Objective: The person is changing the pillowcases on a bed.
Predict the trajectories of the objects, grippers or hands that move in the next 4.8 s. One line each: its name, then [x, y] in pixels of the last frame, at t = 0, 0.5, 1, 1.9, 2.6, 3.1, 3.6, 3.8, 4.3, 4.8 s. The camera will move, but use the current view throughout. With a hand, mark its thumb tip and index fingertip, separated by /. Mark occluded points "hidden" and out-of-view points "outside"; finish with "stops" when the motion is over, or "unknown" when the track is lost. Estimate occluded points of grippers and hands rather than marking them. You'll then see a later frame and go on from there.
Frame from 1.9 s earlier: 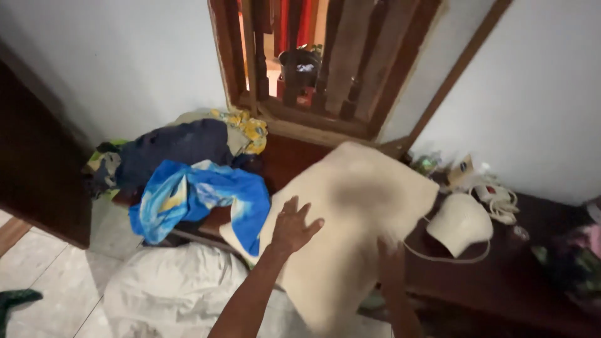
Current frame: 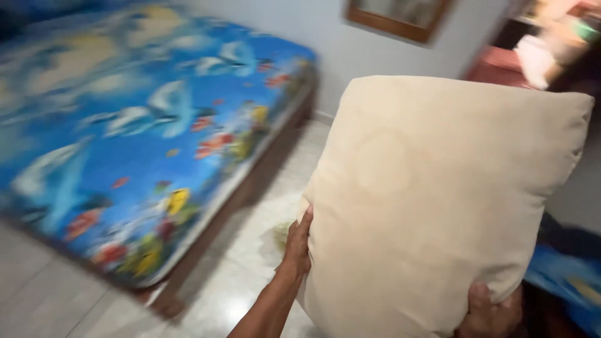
beige pillow: [427, 207] [151, 159] [63, 107] [85, 139] [84, 137] [101, 125] stops
left hand: [310, 208]/[324, 208] [65, 210]/[99, 202] outside [81, 167]/[62, 147] [90, 182]/[70, 152] [109, 139]/[107, 130] [250, 226]/[258, 199] [323, 282]/[337, 246] [491, 329]/[505, 301] outside/[583, 337]

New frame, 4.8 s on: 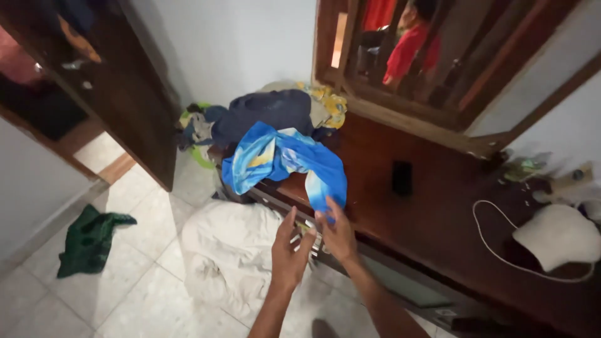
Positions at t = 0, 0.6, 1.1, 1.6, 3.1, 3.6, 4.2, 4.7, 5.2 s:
blue dolphin-print pillowcase: [286, 160] [285, 168] [299, 197] [182, 272] hidden hidden hidden hidden hidden
left hand: [313, 234]/[296, 211] [319, 195]/[305, 185] [243, 174]/[262, 164] [144, 317]/[131, 301] unknown
right hand: [318, 214]/[328, 198] [321, 189]/[330, 180] [312, 211]/[325, 210] [192, 256]/[173, 253] unknown

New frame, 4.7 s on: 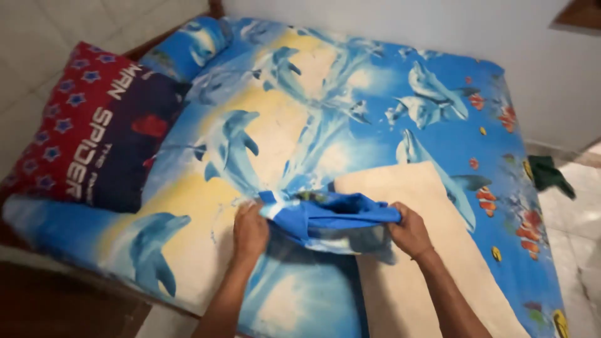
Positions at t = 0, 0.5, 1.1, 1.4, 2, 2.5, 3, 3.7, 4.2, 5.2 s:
blue dolphin-print pillowcase: [331, 221] [336, 226] [307, 165] [315, 148] [309, 182] [305, 181] [279, 155] [248, 144] [295, 157] [282, 194]
left hand: [263, 217]/[264, 205] [276, 221]/[281, 203] [221, 141]/[232, 127] [221, 148]/[223, 132] [223, 163]/[225, 155] [307, 198]/[285, 147] [257, 109]/[263, 106] [195, 106]/[184, 100] [245, 225]/[237, 229] [258, 221]/[259, 225]
right hand: [386, 220]/[386, 218] [401, 233]/[404, 213] [405, 152]/[405, 144] [374, 167]/[376, 162] [406, 149]/[418, 157] [359, 146]/[355, 149] [317, 214]/[330, 203] [331, 131]/[328, 133] [375, 164]/[377, 163] [418, 206]/[420, 208]

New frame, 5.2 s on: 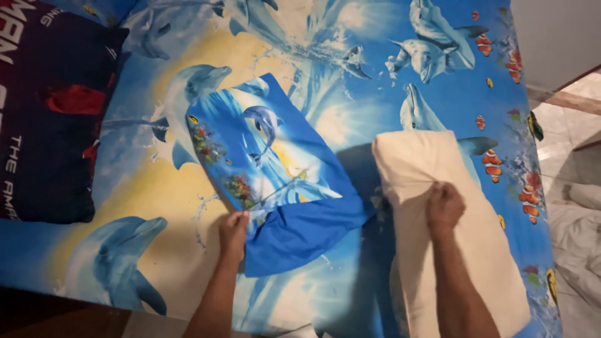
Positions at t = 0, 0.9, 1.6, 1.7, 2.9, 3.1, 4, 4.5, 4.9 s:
beige pillow: [446, 235] [408, 307] [367, 233] [363, 228] [377, 232] [394, 246] [355, 214] [367, 205] [372, 201]
blue dolphin-print pillowcase: [274, 177] [263, 137] [254, 133] [256, 133] [253, 151] [258, 156] [263, 124] [271, 142] [275, 152]
left hand: [251, 213]/[252, 216] [289, 156]/[284, 164] [263, 186]/[263, 190] [266, 192]/[266, 196] [289, 167]/[284, 146] [336, 178]/[332, 167] [287, 200]/[263, 176] [321, 216]/[323, 215] [300, 246]/[305, 242]
right hand: [436, 187]/[436, 187] [419, 223]/[422, 234] [293, 234]/[294, 205] [277, 249]/[274, 210] [360, 215]/[373, 212] [352, 227]/[361, 207] [326, 243]/[327, 221] [322, 236]/[327, 203] [358, 199]/[381, 176]

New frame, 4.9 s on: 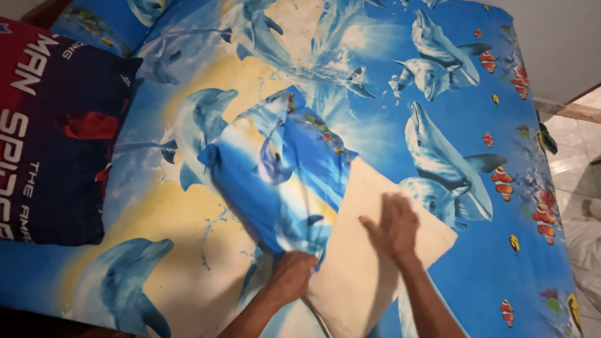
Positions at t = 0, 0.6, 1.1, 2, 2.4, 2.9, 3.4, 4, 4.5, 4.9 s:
beige pillow: [371, 235] [347, 245] [333, 259] [333, 264] [387, 256] [334, 213] [335, 220] [342, 219] [340, 223] [381, 243]
blue dolphin-print pillowcase: [280, 174] [266, 159] [241, 159] [243, 161] [273, 162] [258, 151] [261, 149] [236, 184] [237, 184] [270, 193]
left hand: [306, 269]/[310, 265] [269, 227]/[277, 199] [242, 196]/[246, 185] [293, 186]/[295, 175] [363, 212]/[376, 199] [291, 243]/[274, 225] [282, 227]/[269, 214] [308, 252]/[300, 239] [282, 205]/[284, 192] [334, 243]/[332, 243]
right hand: [364, 220]/[387, 197] [350, 216]/[384, 223] [320, 254]/[334, 223] [308, 261]/[305, 240] [361, 207]/[365, 205] [309, 275]/[300, 254] [316, 269]/[330, 226] [315, 254]/[330, 221] [315, 266]/[325, 268] [314, 289]/[310, 280]

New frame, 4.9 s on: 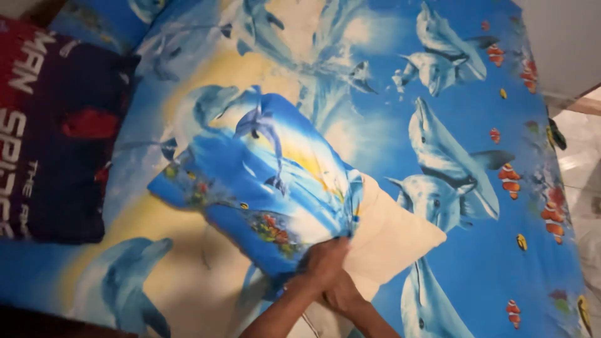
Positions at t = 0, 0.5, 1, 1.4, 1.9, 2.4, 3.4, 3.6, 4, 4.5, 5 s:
beige pillow: [380, 239] [350, 246] [322, 282] [432, 219] [373, 219] [403, 221] [303, 256] [347, 238] [427, 205] [336, 213] [339, 210]
blue dolphin-print pillowcase: [268, 188] [259, 183] [254, 176] [295, 113] [286, 164] [299, 182] [245, 163] [274, 194] [332, 159] [306, 151] [303, 154]
left hand: [333, 238]/[331, 239] [314, 242]/[311, 240] [332, 192]/[343, 183] [339, 211]/[351, 186] [324, 240]/[313, 215] [341, 279]/[342, 275] [310, 184]/[307, 167] [364, 226]/[372, 203] [307, 262]/[312, 239] [259, 263]/[257, 250] [306, 248]/[303, 235]
right hand: [312, 285]/[308, 276] [361, 203]/[376, 195] [322, 229]/[322, 215] [338, 204]/[341, 193] [345, 238]/[355, 217] [329, 260]/[333, 240] [315, 257]/[320, 243] [325, 239]/[328, 230] [331, 187]/[333, 178] [348, 254]/[344, 237] [365, 231]/[364, 224]

